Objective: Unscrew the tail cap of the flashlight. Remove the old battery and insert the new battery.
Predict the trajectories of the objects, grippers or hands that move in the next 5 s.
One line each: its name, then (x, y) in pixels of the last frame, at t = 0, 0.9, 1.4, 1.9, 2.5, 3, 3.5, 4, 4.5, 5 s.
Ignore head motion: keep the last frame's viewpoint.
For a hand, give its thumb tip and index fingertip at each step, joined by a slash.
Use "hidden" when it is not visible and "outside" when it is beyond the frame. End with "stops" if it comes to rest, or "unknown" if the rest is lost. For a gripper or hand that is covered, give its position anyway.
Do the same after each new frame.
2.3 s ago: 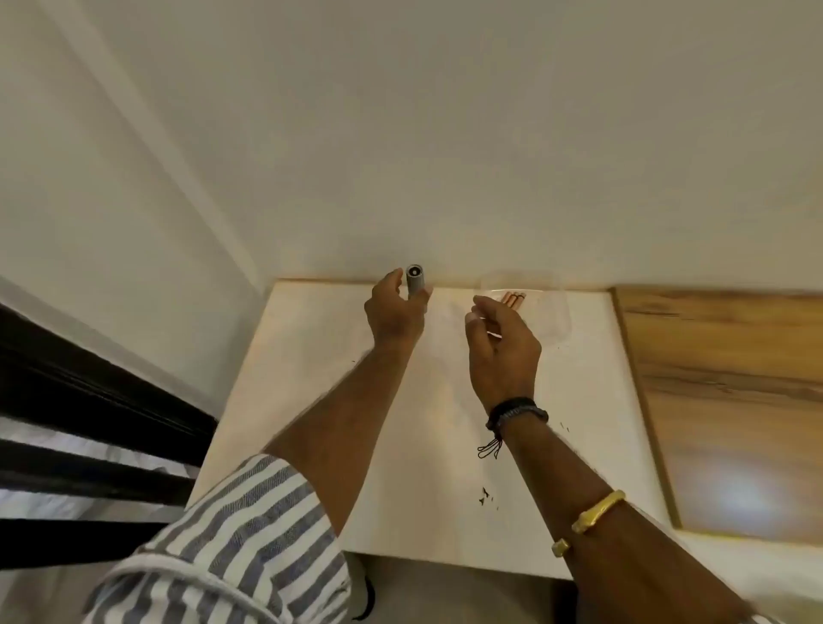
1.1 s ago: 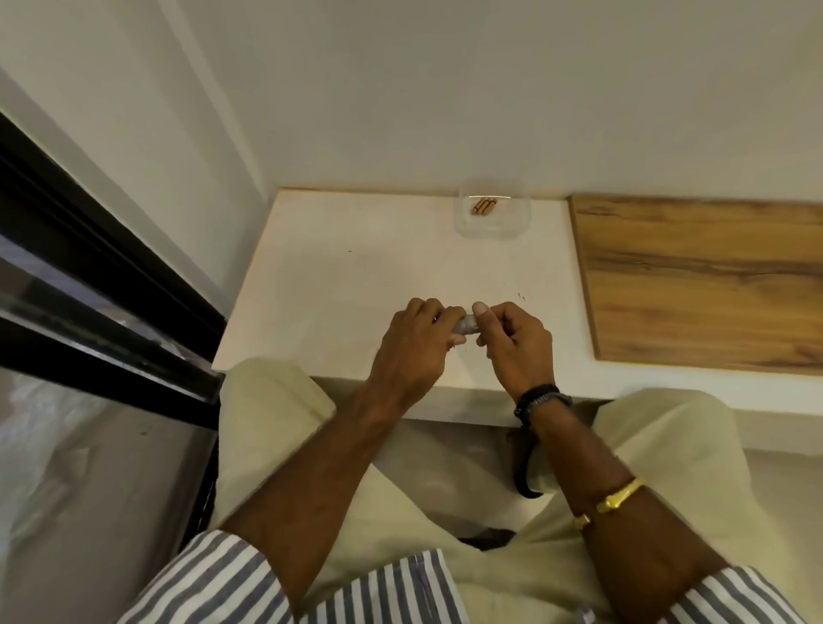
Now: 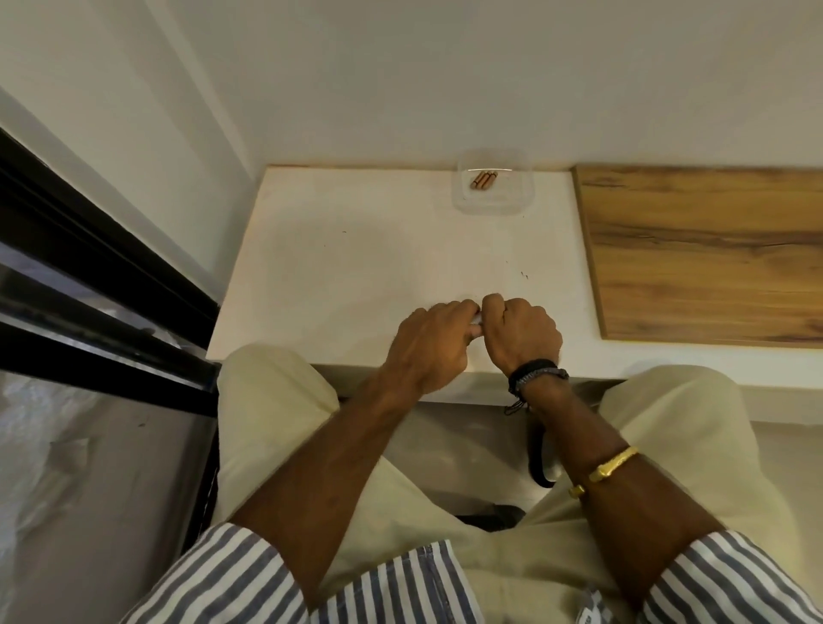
grey flashlight body: (463, 322) (452, 317) (456, 311) (456, 318) (456, 319) (452, 311) (461, 320) (458, 319) (457, 306) (455, 294)
grey flashlight tail cap: hidden (471, 310) (476, 307) (473, 318) (471, 318) (470, 309) (479, 320) (474, 319) (490, 307) (528, 290)
thin metal pin: hidden hidden hidden hidden hidden hidden hidden hidden (510, 307) (545, 305)
left hand: (467, 324)/(469, 321) (458, 315)/(456, 314) (459, 314)/(457, 305) (461, 320)/(458, 317) (461, 320)/(460, 314) (454, 314)/(451, 307) (465, 324)/(462, 318) (463, 324)/(463, 316) (455, 313)/(456, 306) (460, 303)/(461, 287)
right hand: (498, 299)/(500, 331) (468, 311)/(472, 306) (487, 289)/(477, 309) (474, 297)/(475, 316) (472, 300)/(473, 319) (476, 293)/(475, 317) (480, 297)/(482, 320) (475, 306)/(474, 307) (489, 317)/(485, 295) (519, 294)/(527, 282)

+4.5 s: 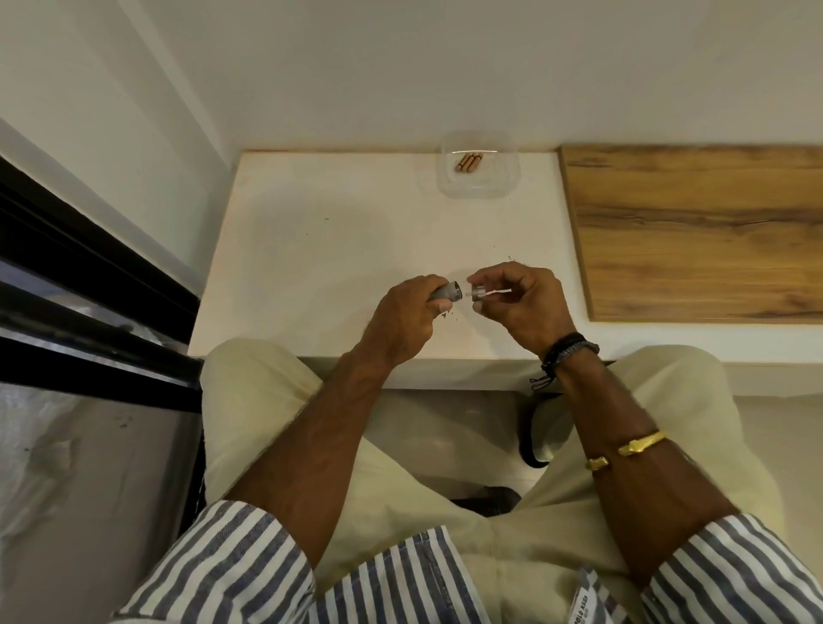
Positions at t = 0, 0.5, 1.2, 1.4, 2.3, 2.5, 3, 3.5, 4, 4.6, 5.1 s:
grey flashlight body: (445, 293) (443, 282) (450, 291) (445, 292) (414, 244) (415, 235) (421, 233) stops
grey flashlight tail cap: (478, 293) (516, 274) stops
black battery holder: hidden hidden hidden hidden (476, 268) (482, 265) (485, 259) (485, 258) (442, 275) (441, 296) (441, 313)
thin metal pin: (499, 292) (534, 289) (476, 299) (475, 304) hidden hidden hidden hidden hidden hidden hidden
left hand: (444, 300)/(444, 293) (448, 290)/(449, 274) (438, 298)/(456, 276) (427, 283)/(450, 274) (417, 256)/(420, 237) (416, 243)/(417, 228) (423, 239)/(418, 222) (425, 243)/(405, 213) (432, 273)/(437, 254) (437, 290)/(443, 278) (445, 301)/(447, 293)
right hand: (478, 303)/(473, 281) (507, 278)/(515, 266) (480, 285)/(466, 280) (471, 290)/(455, 283) (491, 279)/(492, 270) (492, 278)/(497, 269) (495, 274)/(501, 265) (495, 273)/(500, 265) (458, 289)/(456, 284) (454, 307)/(453, 302) (451, 319)/(442, 302)

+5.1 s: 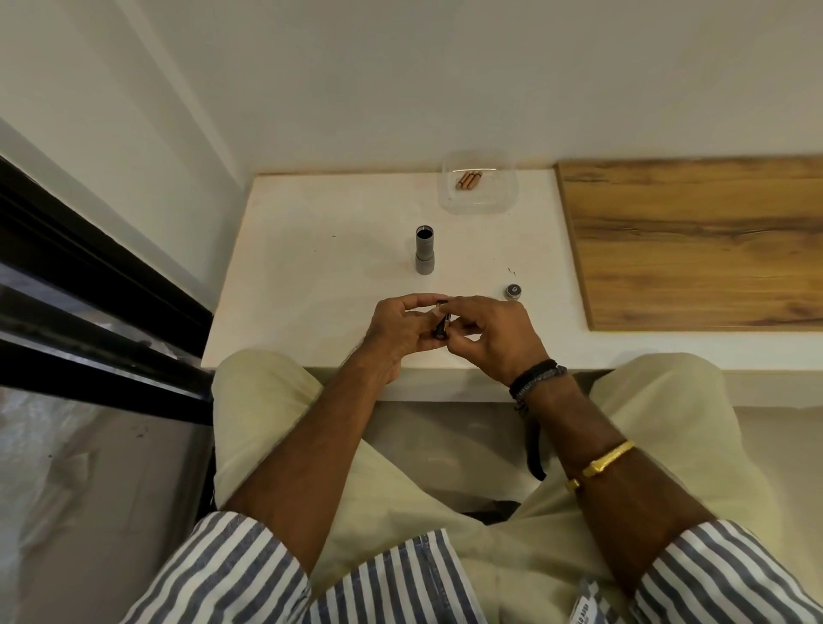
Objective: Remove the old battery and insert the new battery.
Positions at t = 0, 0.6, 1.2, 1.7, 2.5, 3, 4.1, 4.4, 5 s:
black battery holder: (441, 323) (441, 308) (449, 306) (449, 309) (450, 304) (452, 309) (458, 310) (447, 303) (443, 303)
black and copper battery: hidden (449, 309) (529, 284) (524, 288) stops
copper-coloured battery: hidden hidden hidden (452, 307) (452, 304) (456, 309) (464, 312) (510, 276) (534, 284)
left hand: (444, 312)/(447, 303) (440, 302)/(441, 292) (446, 308)/(447, 294) (439, 301)/(449, 291) (446, 297)/(452, 280) (449, 300)/(453, 286) (454, 302)/(459, 288) (450, 301)/(447, 290) (439, 294)/(453, 285)
right hand: (451, 328)/(441, 312) (454, 315)/(452, 307) (532, 291)/(535, 284) (530, 296)/(532, 287) (460, 304)/(456, 292) (457, 313)/(455, 293) (474, 293)/(478, 284) (515, 289)/(519, 281) (536, 287)/(540, 284)

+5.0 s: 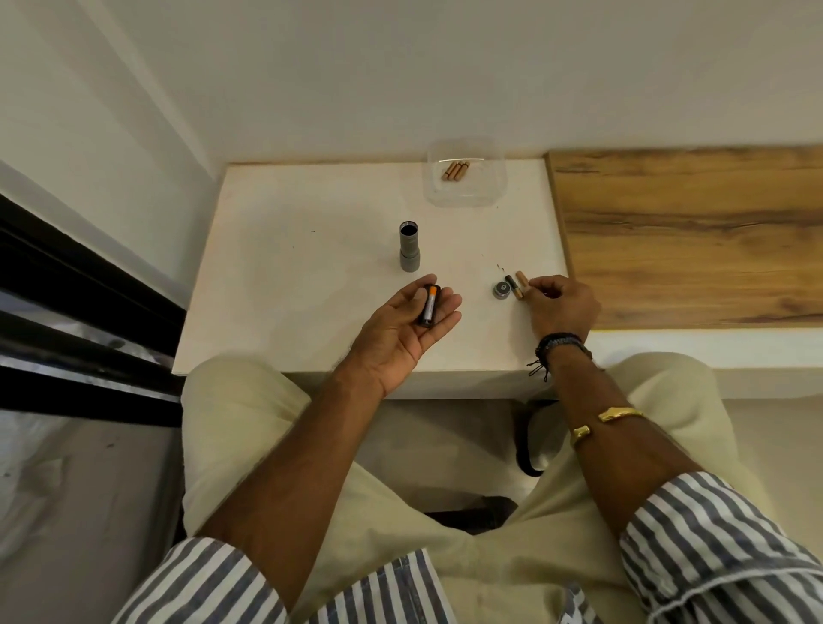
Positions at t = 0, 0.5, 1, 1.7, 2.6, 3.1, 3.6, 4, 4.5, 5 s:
black battery holder: (428, 305) (433, 303) (434, 309) (438, 322) (430, 305) (437, 305) (434, 302) (413, 281) (385, 262) (377, 256)
silver and orange battery: (431, 304) (433, 300) (435, 306) (442, 315) (531, 271) (527, 287) stops
gold and red battery: (462, 172) (462, 172) (462, 172) (462, 172) (462, 172) (462, 172) (462, 172) (462, 172) (462, 172) (464, 193)
thin metal pin: hidden (537, 293) (470, 307) hidden hidden hidden hidden hidden hidden hidden
left hand: (424, 295)/(439, 286) (424, 292)/(434, 281) (425, 296)/(431, 281) (436, 306)/(439, 294) (421, 294)/(424, 285) (430, 301)/(435, 288) (427, 298)/(431, 285) (404, 279)/(407, 262) (371, 259)/(375, 247) (365, 257)/(369, 241)
right hand: (526, 285)/(529, 281) (521, 290)/(524, 283) (441, 298)/(436, 292) (444, 307)/(450, 308) (538, 282)/(541, 272) (528, 282)/(533, 287) (526, 290)/(527, 290) (513, 264)/(513, 260) (475, 169)/(465, 162) (450, 170)/(469, 162)

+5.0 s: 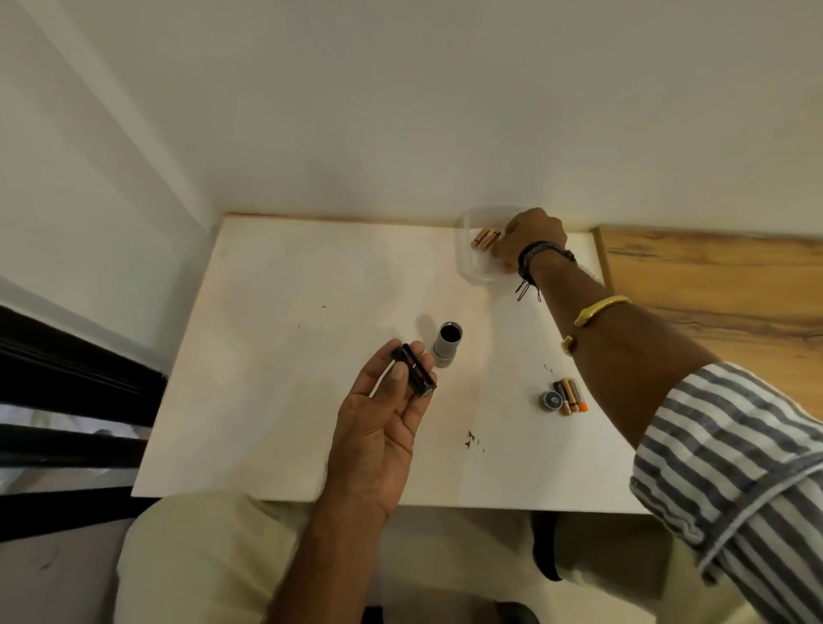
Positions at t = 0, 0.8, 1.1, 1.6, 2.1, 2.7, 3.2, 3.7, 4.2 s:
black battery holder: (414, 369) (471, 408) (500, 438) (488, 442) (466, 426) (417, 383) (411, 376) (422, 379) (477, 422)
gold and red battery: (517, 281) (542, 367) (529, 426) (499, 440) (471, 426) hidden hidden (421, 380) hidden
gold and red battery: (490, 239) (490, 239) (490, 239) (490, 239) (490, 239) (490, 239) (505, 233) (522, 225) (528, 399)
left hand: (400, 373)/(404, 345) (466, 405)/(467, 376) (492, 431)/(497, 405) (480, 433)/(482, 408) (464, 418)/(459, 390) (405, 385)/(407, 364) (401, 379)/(404, 354) (410, 379)/(413, 350) (469, 422)/(472, 392)
right hand: (491, 240)/(511, 231) (543, 367)/(549, 347) (531, 429)/(544, 407) (503, 447)/(503, 423) (483, 453)/(478, 429) (531, 260)/(525, 258) (487, 243)/(509, 234) (505, 228)/(528, 220) (534, 398)/(539, 380)

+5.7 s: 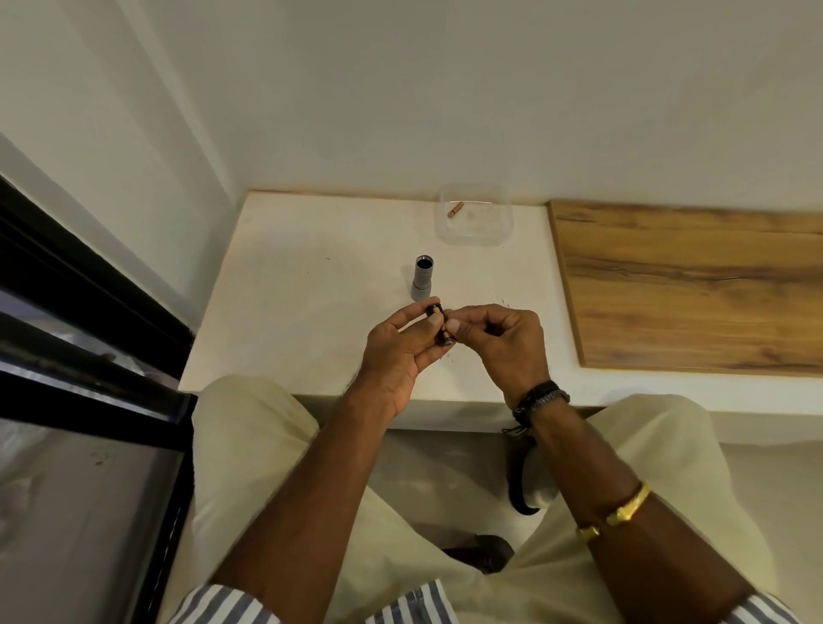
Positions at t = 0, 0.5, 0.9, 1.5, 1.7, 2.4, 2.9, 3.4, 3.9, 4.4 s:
black battery holder: (440, 324) (395, 307) (393, 302) (394, 298) (396, 296) (439, 327) (453, 346) (447, 344) (442, 337) (458, 340)
gold and red battery: (455, 210) (455, 210) (455, 210) (459, 241) (461, 254) (469, 316) (465, 339) (453, 344) (446, 335) hidden
left hand: (436, 317)/(437, 303) (387, 308)/(391, 298) (386, 305)/(391, 293) (386, 299)/(393, 289) (388, 298)/(390, 283) (434, 324)/(439, 302) (448, 344)/(455, 325) (444, 339)/(448, 321) (439, 334)/(442, 315) (453, 325)/(449, 312)
right hand: (453, 324)/(452, 315) (474, 223)/(473, 221) (460, 206)/(463, 204) (444, 209)/(471, 204) (460, 197)/(470, 198) (480, 324)/(473, 314) (470, 332)/(469, 315) (458, 335)/(456, 322) (443, 350)/(452, 316) (455, 339)/(465, 320)

